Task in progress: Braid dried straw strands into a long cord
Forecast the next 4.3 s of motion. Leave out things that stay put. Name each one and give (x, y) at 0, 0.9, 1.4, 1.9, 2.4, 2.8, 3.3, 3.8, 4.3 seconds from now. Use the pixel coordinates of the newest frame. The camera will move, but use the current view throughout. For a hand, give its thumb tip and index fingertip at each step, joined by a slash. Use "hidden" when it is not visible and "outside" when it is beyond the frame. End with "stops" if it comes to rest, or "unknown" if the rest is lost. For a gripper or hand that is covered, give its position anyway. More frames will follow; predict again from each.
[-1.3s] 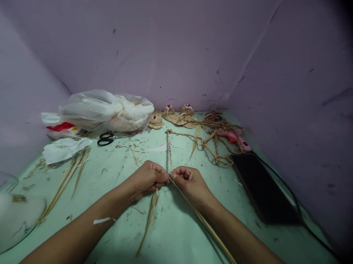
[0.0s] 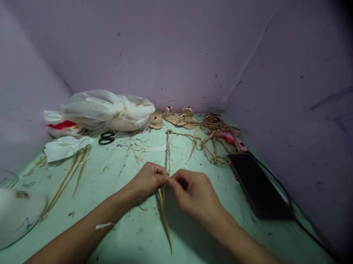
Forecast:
braided straw cord with loose ends: (169, 172) (167, 173) (167, 179) (167, 177) (167, 175) stops
left hand: (170, 181)/(166, 184) (164, 186)/(163, 194) unknown

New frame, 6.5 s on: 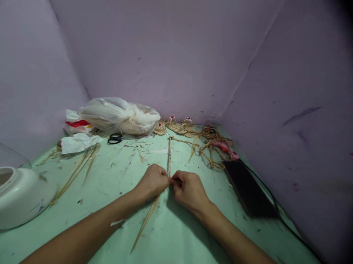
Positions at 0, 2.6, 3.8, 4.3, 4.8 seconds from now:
braided straw cord with loose ends: (169, 172) (161, 171) hidden (166, 176) (168, 173)
long dried straw strand: (73, 175) (117, 152) (92, 144) (79, 194) (79, 194)
short dried straw strand: (90, 165) (167, 175) (175, 192) (177, 181) (176, 184)
right hand: (175, 182)/(171, 184) (169, 174)/(170, 178) (140, 143)/(135, 142) (179, 181)/(181, 178) (178, 180)/(175, 181)

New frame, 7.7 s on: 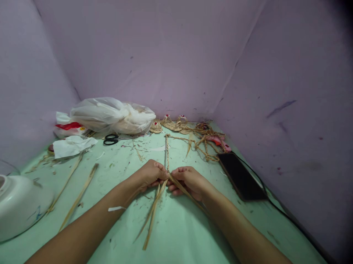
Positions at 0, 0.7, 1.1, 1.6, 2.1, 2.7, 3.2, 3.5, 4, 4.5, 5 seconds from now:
left hand: (171, 176)/(167, 179) (168, 179)/(166, 179) (165, 180)/(166, 184) (164, 184)/(164, 187) unknown
right hand: (172, 175)/(169, 179) (171, 179)/(171, 183) (169, 177)/(172, 179) (169, 180)/(170, 182) (172, 178)/(172, 181) (169, 177)/(169, 182) (172, 176)/(172, 182) (166, 175)/(173, 178) (168, 174)/(176, 176) (172, 177)/(175, 178) (168, 178)/(172, 180)

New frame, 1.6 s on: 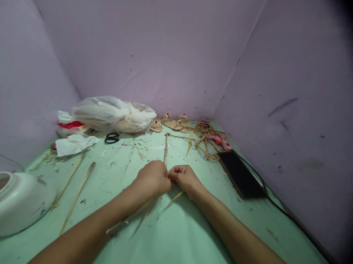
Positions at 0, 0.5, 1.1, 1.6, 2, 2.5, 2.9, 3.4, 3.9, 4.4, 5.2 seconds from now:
right hand: (169, 178)/(170, 180) (172, 176)/(172, 179) (170, 175)/(170, 180) (172, 174)/(172, 180) (166, 173)/(173, 176) (169, 172)/(176, 174) (172, 175)/(175, 176) (168, 176)/(173, 178) stops

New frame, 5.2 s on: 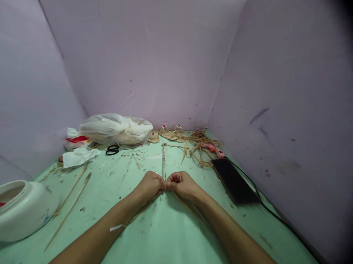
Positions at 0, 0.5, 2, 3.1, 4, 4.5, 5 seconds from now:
left hand: (164, 188)/(164, 190) (163, 189)/(163, 192) (159, 192)/(158, 196) (163, 190)/(163, 194) (163, 191)/(162, 193) (161, 193)/(160, 197) (167, 208)/(168, 210)
right hand: (168, 186)/(168, 187) (166, 194)/(166, 197) (166, 188)/(166, 189) (166, 189)/(166, 189) (166, 184)/(170, 193) (164, 190)/(169, 190) (166, 190)/(168, 190)

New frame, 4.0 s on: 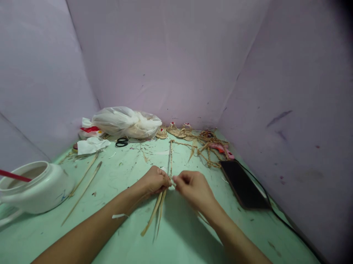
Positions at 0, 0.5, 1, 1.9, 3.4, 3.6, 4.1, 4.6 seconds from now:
left hand: (170, 185)/(169, 187) (168, 187)/(167, 191) (173, 202)/(174, 204) (170, 189)/(167, 188) (171, 203)/(173, 203) (172, 193)/(166, 198) (169, 190)/(169, 193) (171, 191)/(165, 193)
right hand: (174, 179)/(177, 188) (171, 185)/(176, 185) (173, 185)/(175, 185) (178, 192)/(177, 197) (174, 191)/(172, 191) (173, 191)/(173, 190) (171, 188)/(174, 188) (177, 191)/(174, 192)

